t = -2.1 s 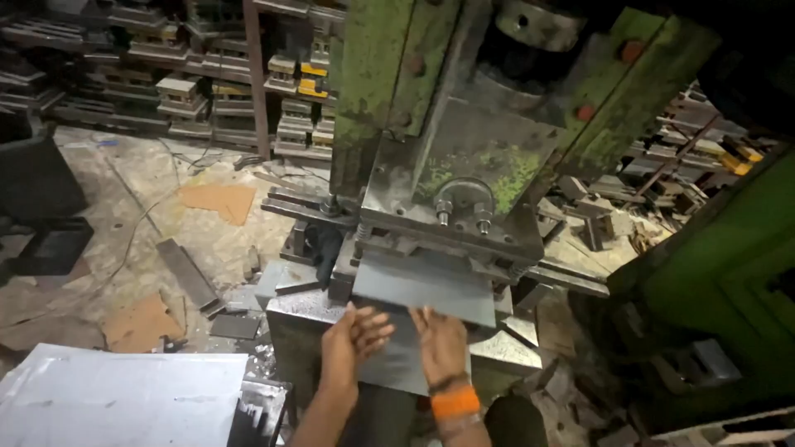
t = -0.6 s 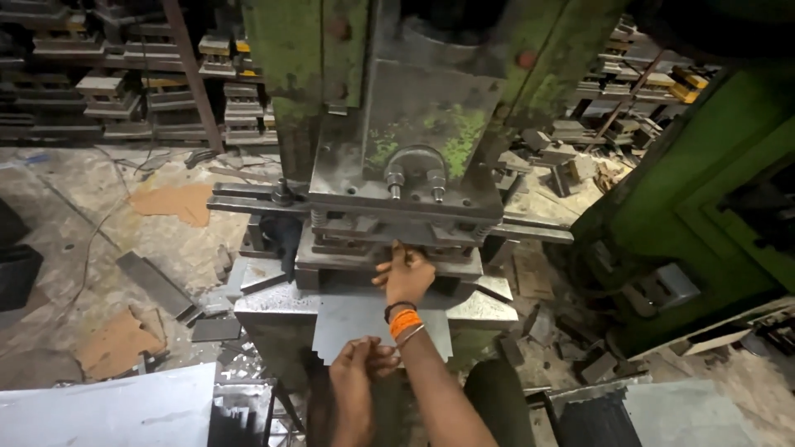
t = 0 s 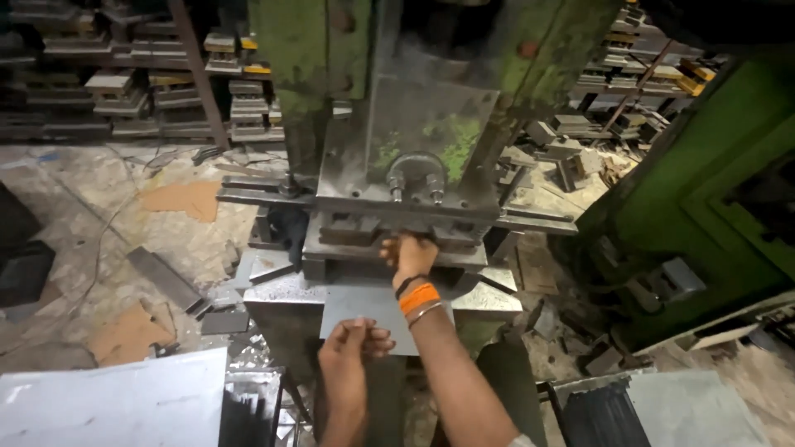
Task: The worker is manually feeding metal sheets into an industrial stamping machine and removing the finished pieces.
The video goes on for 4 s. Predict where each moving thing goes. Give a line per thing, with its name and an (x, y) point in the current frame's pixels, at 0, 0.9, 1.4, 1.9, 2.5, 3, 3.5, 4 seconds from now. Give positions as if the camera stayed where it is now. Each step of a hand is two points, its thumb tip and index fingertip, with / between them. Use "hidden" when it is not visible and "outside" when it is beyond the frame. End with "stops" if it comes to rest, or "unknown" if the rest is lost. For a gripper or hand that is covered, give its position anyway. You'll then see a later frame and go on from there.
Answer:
grey metal sheet: (407, 228) (398, 330) stops
grey metal sheet: (118, 407) (192, 416) (369, 316) (404, 237) (421, 223) (417, 227) (420, 222) (423, 229)
left hand: (359, 326)/(370, 325) (232, 381)/(151, 367) (297, 346)/(304, 329) (329, 275)/(347, 270) (364, 302)/(376, 299) (361, 301)/(374, 300) (362, 304)/(373, 301) (358, 299)/(367, 299)
right hand: (404, 238)/(398, 233) (323, 401)/(309, 399) (478, 318)/(452, 317) (409, 250)/(405, 251) (421, 225)/(413, 239) (420, 239)/(411, 241) (418, 231)/(411, 240) (428, 236)/(421, 234)

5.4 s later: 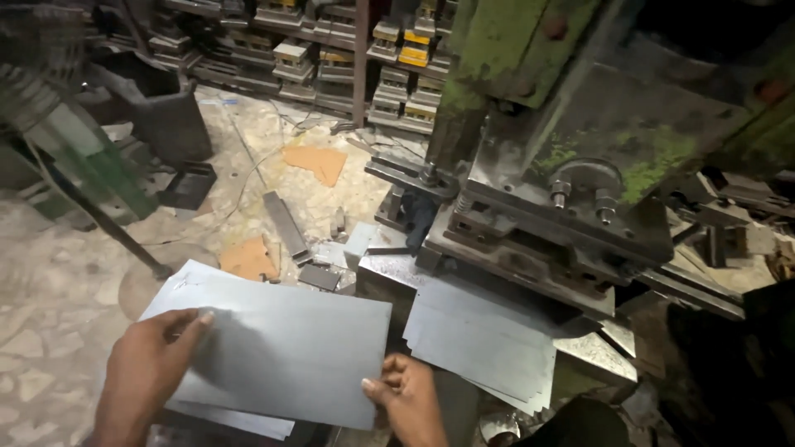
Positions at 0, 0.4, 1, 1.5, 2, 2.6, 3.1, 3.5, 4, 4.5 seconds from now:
grey metal sheet: (276, 348) (266, 343) (238, 338) (450, 313) (534, 283) (550, 275) (546, 303) (568, 342) (539, 362) (555, 296)
left hand: (204, 326)/(194, 323) (198, 310)/(159, 321) (168, 315)/(125, 310) (381, 304)/(366, 292) (441, 308)/(444, 304) (445, 346)/(453, 343) (431, 333)/(452, 332) (487, 359)/(498, 346) (423, 325)/(438, 319) (451, 282)/(465, 274)
right hand: (370, 390)/(376, 378) (348, 379)/(353, 374) (334, 367)/(346, 366) (465, 373)/(467, 363) (534, 326)/(545, 323) (533, 299)/(525, 303) (531, 351)/(522, 356) (624, 410)/(543, 360) (537, 422)/(545, 400) (538, 345)/(538, 339)

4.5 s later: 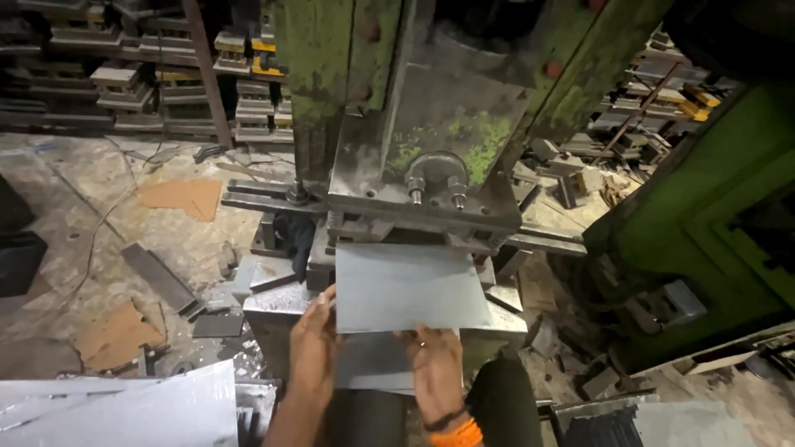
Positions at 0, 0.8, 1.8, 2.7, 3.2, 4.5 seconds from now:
grey metal sheet: (410, 288) (419, 237) (420, 242) (417, 251) (390, 337) (373, 357)
grey metal sheet: (130, 412) (130, 412) (130, 412) (130, 412) outside (413, 248)
left hand: (323, 302)/(340, 287) (374, 378)/(393, 374) (389, 383)/(401, 378) (375, 365)/(387, 361) (172, 408)/(102, 384) (320, 310)/(338, 309)
right hand: (425, 331)/(425, 325) (411, 252)/(408, 242) (415, 250)/(406, 261) (416, 263)/(410, 261) (408, 378)/(406, 421) (402, 256)/(399, 254)

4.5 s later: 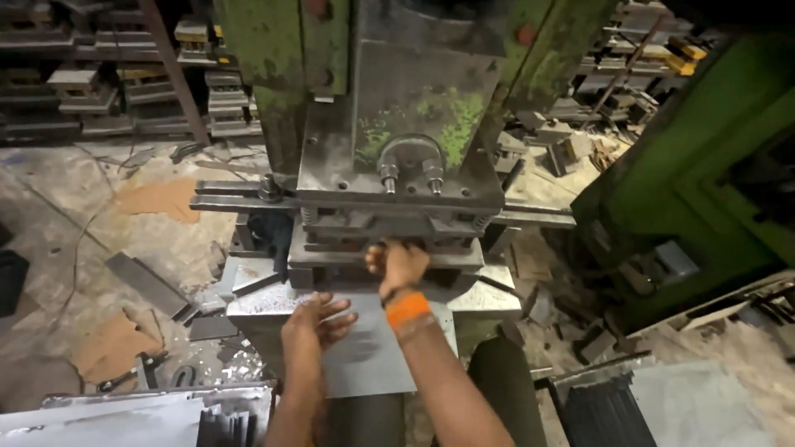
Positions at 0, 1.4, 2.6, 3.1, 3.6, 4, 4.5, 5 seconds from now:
grey metal sheet: (397, 231) (394, 227) (391, 269) (374, 337) stops
grey metal sheet: (99, 425) (99, 425) (99, 425) outside (339, 319) (394, 249) (401, 224) (401, 220)
left hand: (311, 301)/(329, 298) (340, 318)/(349, 312) (120, 323)/(159, 309) (261, 372)/(205, 338) (278, 342)/(269, 329) (311, 282)/(327, 279) (331, 319)/(345, 312) (333, 323)/(345, 317)
right hand: (390, 240)/(386, 238) (393, 239)/(383, 248) (400, 311)/(392, 309) outside/(281, 427) (419, 340)/(407, 329) (407, 268)/(403, 271) (401, 230)/(394, 238) (395, 233)/(388, 239)

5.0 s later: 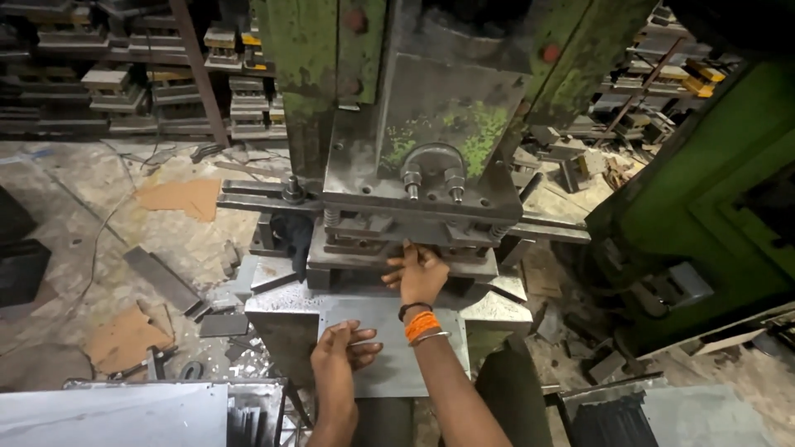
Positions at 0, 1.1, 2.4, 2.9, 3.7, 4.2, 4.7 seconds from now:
grey metal sheet: (419, 232) (408, 257) (379, 347) stops
grey metal sheet: (118, 418) (118, 418) (377, 307) (401, 274) (405, 232) stops
left hand: (343, 331)/(356, 325) (187, 327)/(203, 314) (324, 329)/(323, 308) (319, 331)/(339, 321) (362, 345)/(372, 334) (367, 351)/(376, 341) (370, 353)/(375, 340)
right hand: (410, 244)/(403, 249) (420, 270)/(414, 279) (429, 334)/(425, 334) (433, 306)/(430, 306) (404, 242)/(395, 245) (408, 245)/(398, 253) (404, 247)/(393, 256)

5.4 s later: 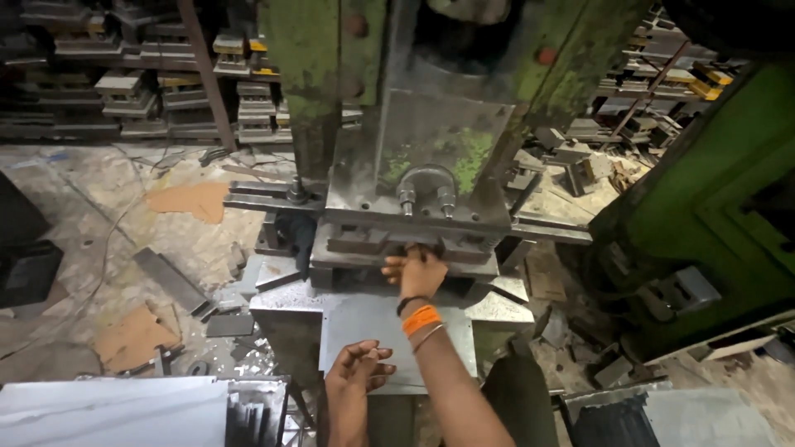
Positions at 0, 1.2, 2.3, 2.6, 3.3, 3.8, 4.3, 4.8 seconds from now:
grey metal sheet: (417, 241) (413, 350) stops
grey metal sheet: (118, 416) (118, 416) outside (323, 352) (426, 238) (429, 236) (428, 235) (422, 238)
left hand: (371, 358)/(376, 347) (376, 421)/(375, 407) (219, 443)/(166, 417) (245, 398)/(257, 379) (347, 321)/(365, 313) (355, 324)/(366, 320) (362, 322)/(372, 317) (363, 322)/(373, 320)
right hand: (415, 251)/(410, 251) (493, 429)/outside outside/(300, 442) (443, 358)/(433, 355) (420, 245)/(413, 251) (429, 237)/(419, 250) (420, 247)/(412, 255) (416, 250)/(408, 258)

